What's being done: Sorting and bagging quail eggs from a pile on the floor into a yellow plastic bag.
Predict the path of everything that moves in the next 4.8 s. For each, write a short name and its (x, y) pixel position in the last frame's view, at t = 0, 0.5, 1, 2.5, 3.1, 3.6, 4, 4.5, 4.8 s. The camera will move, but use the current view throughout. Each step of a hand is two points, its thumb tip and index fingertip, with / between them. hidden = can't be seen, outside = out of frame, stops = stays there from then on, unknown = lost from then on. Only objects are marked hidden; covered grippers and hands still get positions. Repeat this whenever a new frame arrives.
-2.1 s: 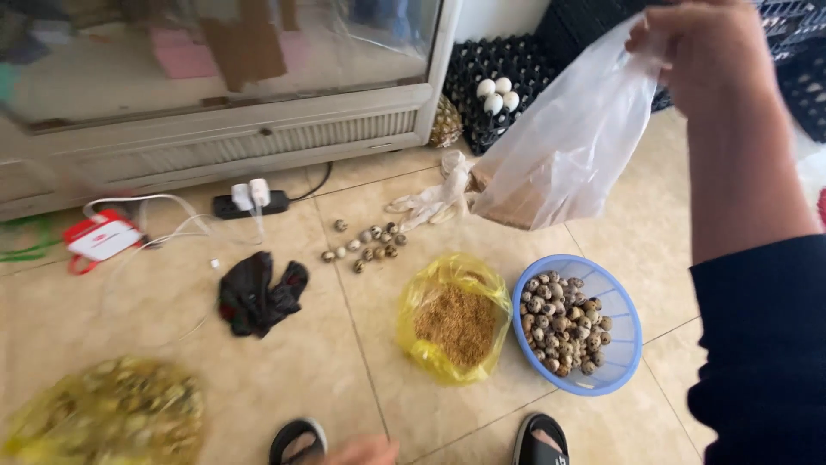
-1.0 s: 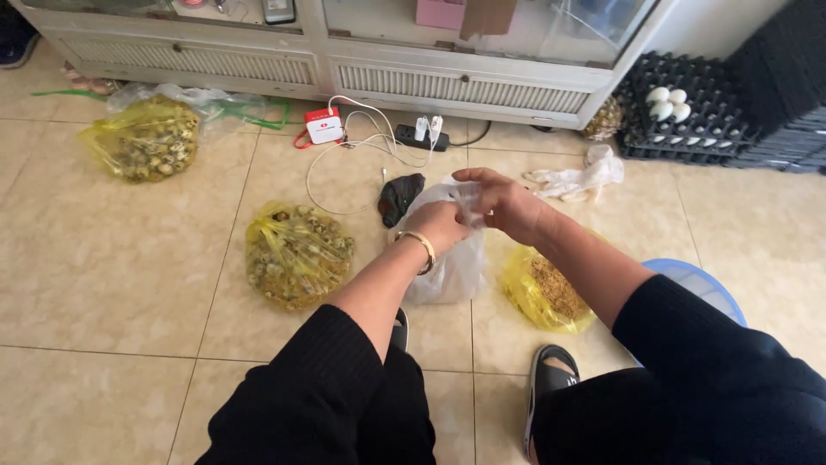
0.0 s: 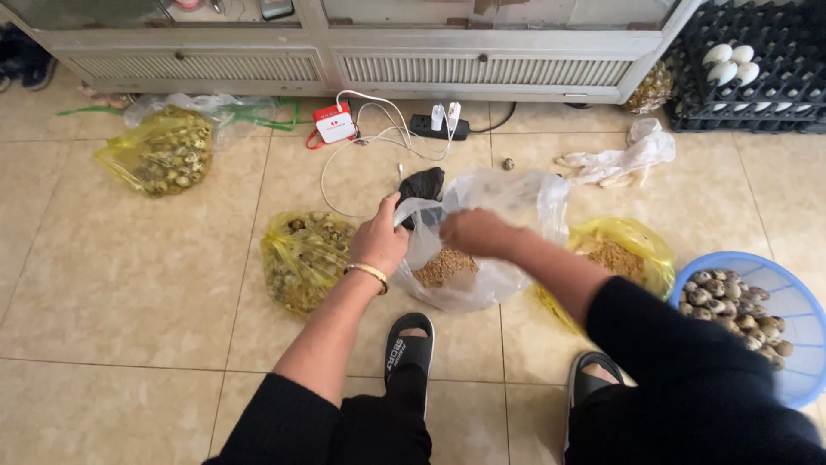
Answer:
clear plastic bag of rice husks: (478, 252) (475, 256) (459, 251) (470, 217) stops
open yellow plastic bag: (613, 261) (613, 261) (613, 261) (613, 261) (596, 271) (609, 264) (604, 261) (600, 250) (595, 255)
left hand: (399, 228)/(400, 197) (417, 191)/(400, 158) (396, 233)/(409, 218) (500, 311)/(499, 274) (553, 295)/(556, 283) (601, 243)/(630, 209) (594, 238)/(600, 231) (591, 231)/(590, 224) (603, 232)/(604, 226)
right hand: (460, 247)/(461, 243) (514, 286)/(500, 265) (540, 280)/(532, 277) (636, 263)/(652, 239) (640, 262)/(652, 254) (626, 247)/(627, 242) (612, 316)/(639, 304) (652, 303)/(666, 296) (601, 294)/(616, 287)

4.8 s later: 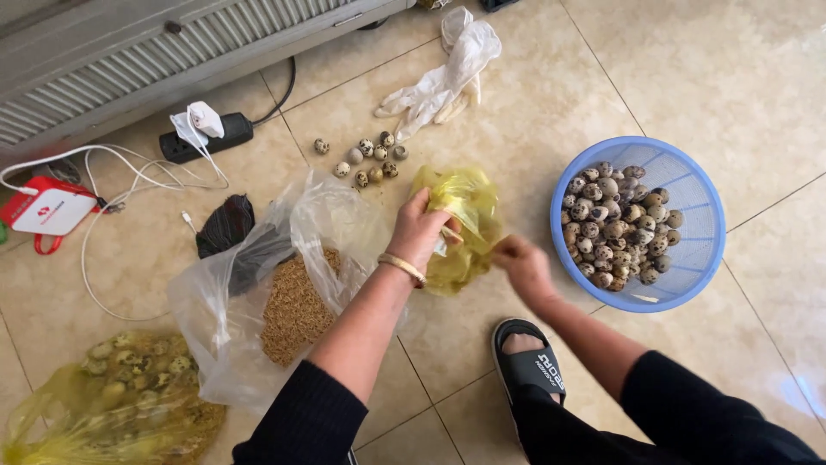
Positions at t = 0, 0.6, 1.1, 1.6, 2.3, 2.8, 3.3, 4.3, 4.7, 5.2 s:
open yellow plastic bag: (461, 229) (463, 242) (461, 238) (459, 239) (453, 233) (474, 189) (282, 261) (318, 260) (319, 278) (304, 272)
left hand: (450, 212)/(450, 201) (428, 267)/(420, 249) (428, 265)/(415, 254) (422, 264)/(409, 252) (423, 251)/(411, 244) (404, 186)/(393, 185) (138, 264)/(143, 254) (265, 278)/(284, 258) (256, 309)/(260, 282) (256, 284)/(258, 277)
right hand: (488, 261)/(500, 243) (510, 235)/(516, 228) (520, 233)/(509, 219) (504, 218)/(489, 197) (504, 201)/(496, 201) (597, 186)/(605, 162) (432, 171)/(422, 137) (365, 214)/(356, 213) (358, 219)/(348, 211) (337, 231)/(321, 225)

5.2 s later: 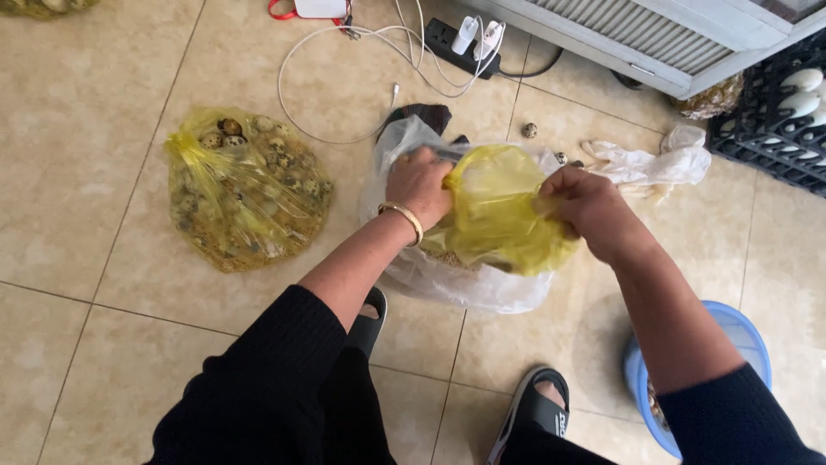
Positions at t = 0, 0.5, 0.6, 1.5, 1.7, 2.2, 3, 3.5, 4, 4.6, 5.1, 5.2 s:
open yellow plastic bag: (503, 211) (487, 217) (478, 213) (450, 203) (454, 207) (452, 213) (442, 234) (447, 226) (454, 222) (458, 218) (458, 241) (458, 235)
left hand: (446, 186)/(444, 181) (486, 199)/(508, 179) (483, 197)/(491, 188) (456, 184)/(447, 175) (443, 185)/(440, 171) (431, 190)/(444, 169) (413, 204)/(432, 204) (404, 187)/(427, 187) (402, 182)/(425, 183) (403, 181)/(425, 179) (428, 203)/(448, 204) (426, 204)/(440, 212)
right hand: (548, 203)/(542, 189) (522, 193)/(522, 161) (533, 210)/(539, 187) (463, 234)/(484, 228) (491, 245)/(497, 247) (472, 275)/(477, 277) (498, 200)/(476, 182) (522, 195)/(522, 186) (533, 189)/(535, 181) (526, 182)/(532, 176) (477, 198)/(477, 189) (496, 201)/(491, 189)

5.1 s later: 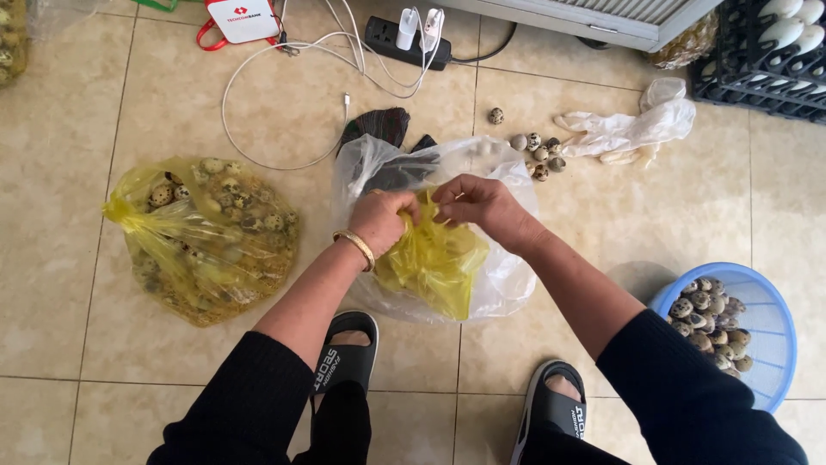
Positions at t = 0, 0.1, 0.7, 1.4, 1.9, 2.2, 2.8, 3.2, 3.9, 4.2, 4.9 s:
open yellow plastic bag: (432, 256) (433, 248) (432, 240) (442, 223) (445, 226) (442, 218) (434, 222) (429, 225) (439, 227) (434, 229) (433, 221)
left hand: (397, 220)/(418, 217) (395, 221)/(412, 227) (377, 215)/(397, 219) (365, 197)/(382, 190) (362, 201)/(378, 190) (359, 201)/(377, 191) (352, 202)/(370, 193) (356, 207)/(380, 190) (339, 206)/(354, 189) (336, 205)/(350, 188) (361, 194)/(369, 181)
right hand: (442, 210)/(440, 201) (465, 207)/(458, 195) (482, 192)/(462, 176) (531, 181)/(532, 170) (527, 193)/(533, 179) (546, 165)/(553, 134) (531, 201)/(521, 174) (497, 189)/(496, 168) (544, 179)/(535, 154) (524, 195)/(520, 179) (480, 278)/(488, 244)

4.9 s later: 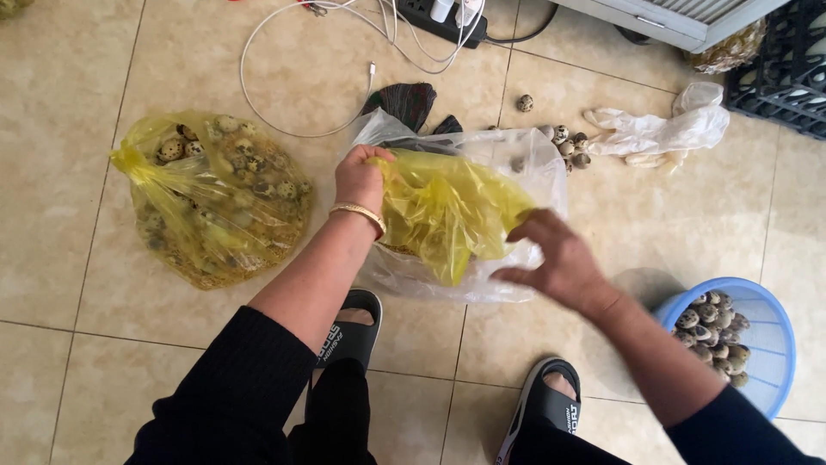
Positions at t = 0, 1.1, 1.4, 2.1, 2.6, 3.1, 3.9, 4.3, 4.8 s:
open yellow plastic bag: (452, 209) (470, 211) (481, 213) (480, 219) (488, 198) (508, 211) (520, 197) (511, 189) (508, 191)
left hand: (379, 174)/(390, 160) (387, 174)/(401, 162) (389, 179)/(406, 164) (392, 185)/(413, 178) (427, 154)/(418, 164) (425, 167)/(417, 169) (430, 164)/(419, 164) (419, 169)/(420, 169) (432, 171)/(433, 158)
right hand: (495, 272)/(507, 239) (550, 242)/(568, 234) (560, 250)/(581, 245) (560, 270)/(573, 262) (578, 243)/(595, 234) (595, 242)/(620, 235) (629, 238)/(657, 227) (624, 246)/(644, 226) (613, 218)/(625, 203)

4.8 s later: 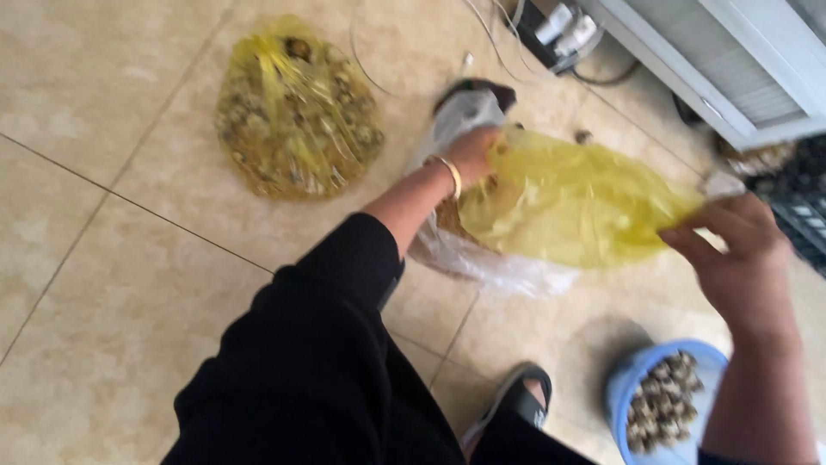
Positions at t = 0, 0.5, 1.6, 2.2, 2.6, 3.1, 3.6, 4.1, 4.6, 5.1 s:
open yellow plastic bag: (574, 200) (565, 209) (590, 206) (624, 200) (600, 203) (586, 177) (609, 193) (638, 162) (684, 203) (648, 243)
left hand: (504, 165)/(507, 154) (512, 168)/(509, 144) (526, 172)/(520, 167) (495, 114)/(495, 57) (577, 175)/(577, 167) (518, 106)/(510, 102) (563, 92)/(560, 80) (602, 94)/(586, 84) (636, 118)/(638, 100) (559, 159)/(549, 184)
right hand: (669, 246)/(685, 236) (661, 231)/(679, 226) (668, 217)/(686, 216) (707, 187)/(723, 194) (712, 160)/(698, 168) (717, 204)/(733, 184) (731, 201)/(755, 177) (751, 204)/(784, 182) outside (804, 412)/(788, 401)

